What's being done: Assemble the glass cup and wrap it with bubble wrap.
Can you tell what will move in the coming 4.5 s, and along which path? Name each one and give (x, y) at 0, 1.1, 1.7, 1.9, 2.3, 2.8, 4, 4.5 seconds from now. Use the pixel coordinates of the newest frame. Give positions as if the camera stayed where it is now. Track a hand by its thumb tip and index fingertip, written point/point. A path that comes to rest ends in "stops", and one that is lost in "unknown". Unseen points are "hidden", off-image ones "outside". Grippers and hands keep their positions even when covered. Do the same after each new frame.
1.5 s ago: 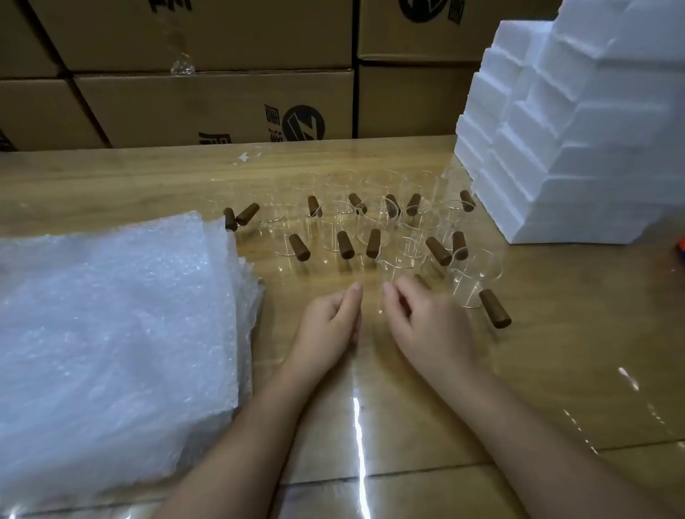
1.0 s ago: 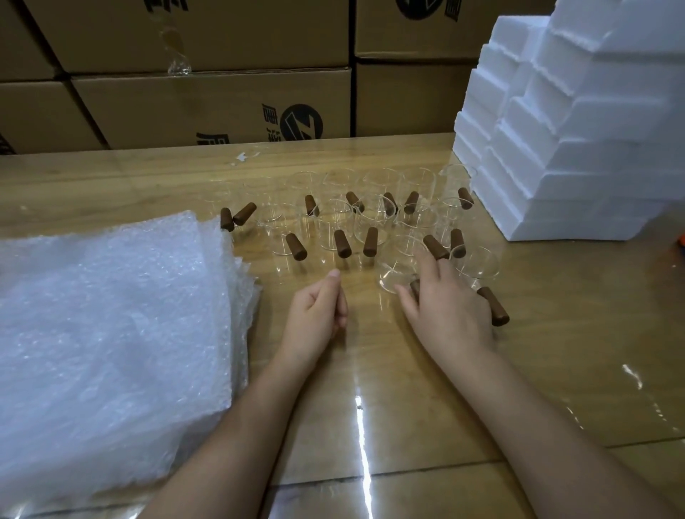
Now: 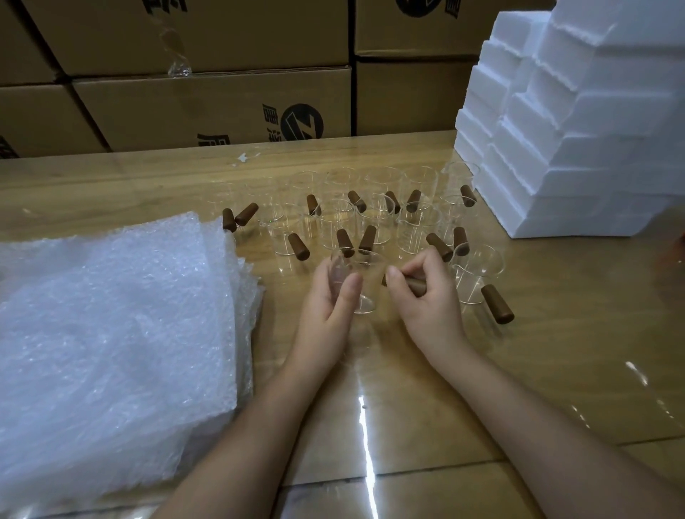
glass cup with wooden handle: (356, 282) (352, 284) (363, 290) (356, 284) (345, 277) (364, 291) (348, 271) (346, 273)
left hand: (358, 274)/(357, 258) (343, 265)/(355, 265) (376, 287)/(367, 263) (375, 278)/(354, 257) (312, 258)/(345, 258) (357, 270)/(362, 258) (312, 255)/(349, 258) (308, 255)/(341, 260)
right hand: (387, 268)/(402, 278) (379, 275)/(386, 275) (395, 257)/(390, 248) (382, 260)/(384, 231) (336, 299)/(363, 244) (363, 276)/(365, 251) (348, 286)/(382, 221) (374, 290)/(376, 282)

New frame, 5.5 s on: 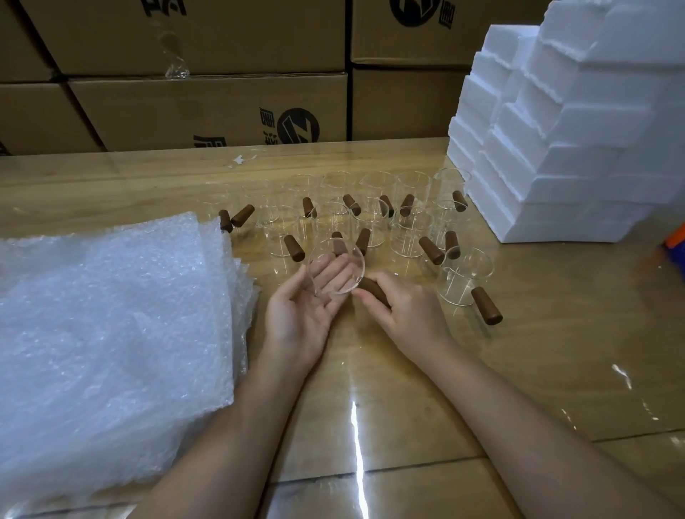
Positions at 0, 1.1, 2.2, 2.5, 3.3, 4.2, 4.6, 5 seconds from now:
glass cup with wooden handle: (336, 271) (338, 270) (332, 273) (340, 272) (326, 278) (332, 282) (315, 277) (334, 285)
left hand: (310, 264)/(337, 256) (308, 253)/(348, 257) (307, 260)/(329, 248) (304, 257)/(346, 265) (295, 260)/(336, 268) (305, 257)/(345, 276) (283, 263)/(324, 268) (307, 257)/(354, 265)
right hand: (356, 290)/(368, 283) (358, 291)/(365, 283) (351, 295)/(359, 295) (365, 285)/(369, 279) (338, 313)/(338, 262) (348, 289)/(356, 239) (338, 306)/(338, 261) (334, 309)/(334, 259)

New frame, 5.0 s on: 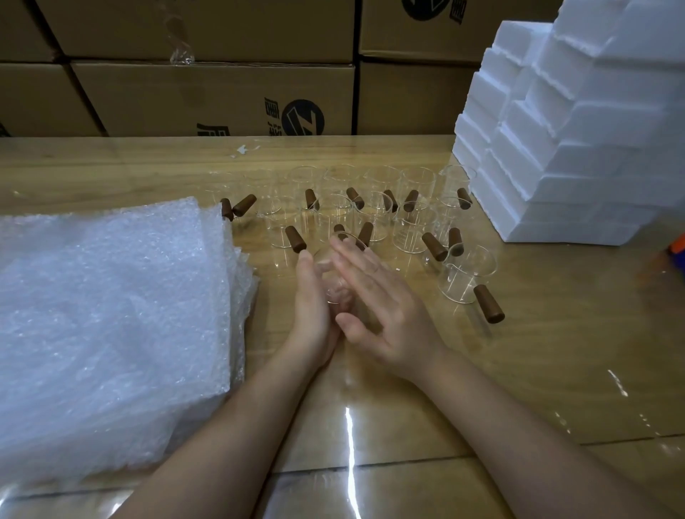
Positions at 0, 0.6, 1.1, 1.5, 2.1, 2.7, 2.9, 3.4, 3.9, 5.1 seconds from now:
glass cup with wooden handle: (335, 277) (341, 272) (320, 276) (354, 276) (353, 283) (373, 294) (381, 295) (378, 286) (361, 294) (363, 309)
left hand: (308, 248)/(355, 258) (304, 250)/(346, 267) (292, 253)/(342, 256) (332, 255)/(363, 278) (363, 269)/(357, 274) (400, 294)/(361, 268) (401, 295)/(383, 248) (370, 276)/(371, 255) (340, 253)/(378, 284) (335, 260)/(364, 290)
right hand: (334, 301)/(336, 251) (337, 293)/(352, 232) (330, 306)/(328, 261) (356, 275)/(360, 227) (372, 259)/(358, 255) (371, 266)/(344, 287) (372, 263)/(345, 284) (407, 258)/(374, 252) (353, 281)/(361, 252) (398, 261)/(410, 299)

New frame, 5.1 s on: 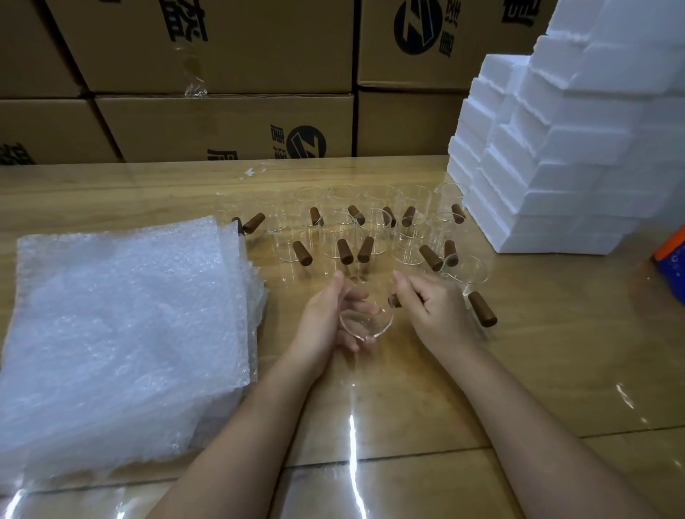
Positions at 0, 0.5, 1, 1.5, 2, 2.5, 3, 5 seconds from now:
glass cup with wooden handle: (366, 315) (376, 296) (368, 303) stops
bubble wrap pouch: (125, 319) (125, 319) (127, 333) (249, 202) (336, 217) (395, 167) (373, 192) (346, 245)
left hand: (340, 271)/(366, 298) (275, 225)/(265, 235) (214, 284)/(194, 300) (240, 217)/(266, 224) (290, 181)/(310, 184) (433, 205)/(391, 199) (324, 182)/(310, 147) (314, 159)/(310, 166)
right hand: (397, 270)/(408, 305) (408, 267)/(428, 306) (401, 268)/(410, 309) (380, 235)/(387, 179) (401, 215)/(391, 204) (393, 155)/(406, 158) (391, 153)/(395, 167) (337, 223)/(315, 217)

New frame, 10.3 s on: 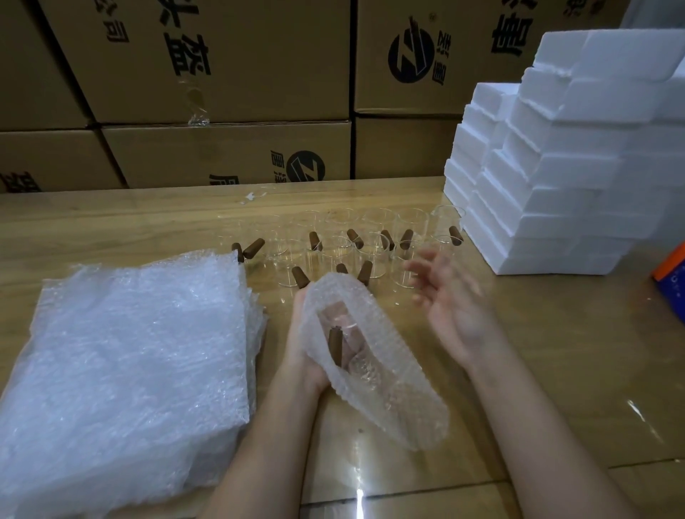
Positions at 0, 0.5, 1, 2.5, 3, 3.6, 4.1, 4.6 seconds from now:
glass cup with wooden handle: hidden (356, 320) (380, 318) (382, 321) (345, 309) (366, 311) (362, 303) (368, 311)
bubble wrap pouch: hidden (365, 374) (396, 361) (382, 324) (345, 309) (366, 313) (362, 303) (368, 311)
right hand: (428, 259)/(411, 254) (357, 302)/(364, 269) (391, 308)/(379, 291) (398, 310)/(395, 286) (344, 325)/(355, 278) (367, 317)/(362, 270) (363, 313)/(368, 272) (384, 320)/(370, 279)

